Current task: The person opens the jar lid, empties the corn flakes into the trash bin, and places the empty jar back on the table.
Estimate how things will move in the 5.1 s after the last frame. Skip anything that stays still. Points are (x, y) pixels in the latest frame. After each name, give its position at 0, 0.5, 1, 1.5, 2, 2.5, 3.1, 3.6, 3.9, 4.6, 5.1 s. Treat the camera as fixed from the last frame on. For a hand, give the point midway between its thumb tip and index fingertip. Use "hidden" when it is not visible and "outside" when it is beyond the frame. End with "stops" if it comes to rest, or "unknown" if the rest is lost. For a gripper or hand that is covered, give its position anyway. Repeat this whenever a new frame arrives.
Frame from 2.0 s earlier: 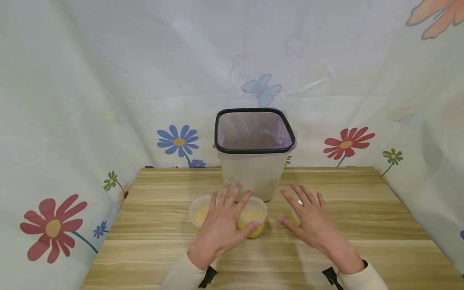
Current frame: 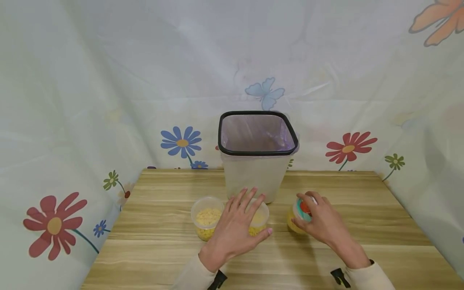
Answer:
clear plastic jar of corn flakes: (298, 219) (291, 203) (277, 199) (263, 199) (254, 203) (248, 206) (245, 209) (246, 209) (246, 209) (245, 213) (245, 213)
round jar lid with tomato label: (305, 208) (305, 200) (294, 196) (283, 196) (269, 200) (260, 205) (258, 208) (259, 206) (259, 206) (259, 213) (259, 212)
left hand: (271, 209) (267, 208) (265, 207) (262, 205) (261, 202) (255, 200) (254, 202) (254, 204) (255, 205) stops
right hand: (296, 205) (294, 197) (284, 192) (272, 190) (257, 194) (250, 198) (248, 201) (252, 196) (251, 199) (253, 210) (253, 208)

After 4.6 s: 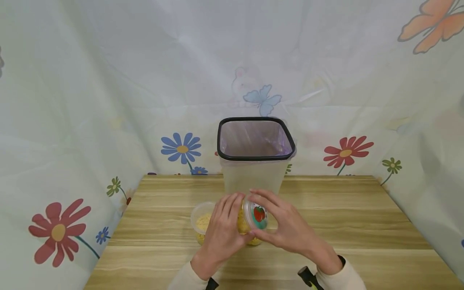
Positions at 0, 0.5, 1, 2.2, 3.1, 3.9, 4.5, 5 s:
right hand: (252, 213) (253, 210) (252, 200) (253, 215) (252, 203) (252, 216) (251, 203) (251, 210)

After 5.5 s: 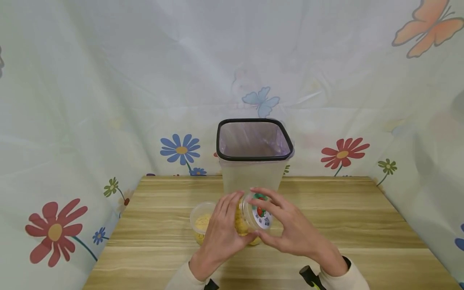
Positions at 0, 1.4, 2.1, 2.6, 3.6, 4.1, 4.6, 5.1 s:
clear plastic jar of corn flakes: (242, 214) (235, 211) (235, 211) (235, 211) (234, 205) (232, 198) (229, 191) (230, 179)
round jar lid with tomato label: (260, 212) (291, 230) (297, 234) (297, 235) (302, 237) stops
left hand: (255, 210) (240, 207) (239, 207) (239, 207) (239, 202) (236, 195) (234, 189) (234, 177)
right hand: (255, 213) (284, 224) (291, 230) (291, 232) (286, 219) (275, 207) (270, 195) (276, 179)

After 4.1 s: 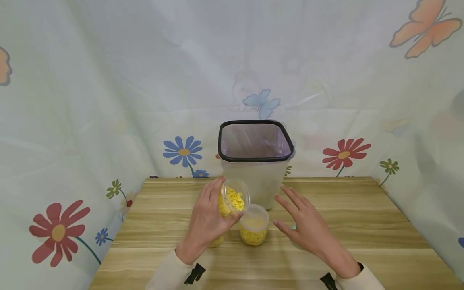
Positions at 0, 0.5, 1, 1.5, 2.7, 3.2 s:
clear plastic jar of corn flakes: (233, 198) (230, 190) (231, 179) (228, 165) (224, 141) (226, 133)
left hand: (237, 195) (236, 189) (235, 177) (232, 163) (230, 140) (230, 133)
right hand: (277, 207) (271, 195) (276, 179) (279, 161) (285, 135) (286, 135)

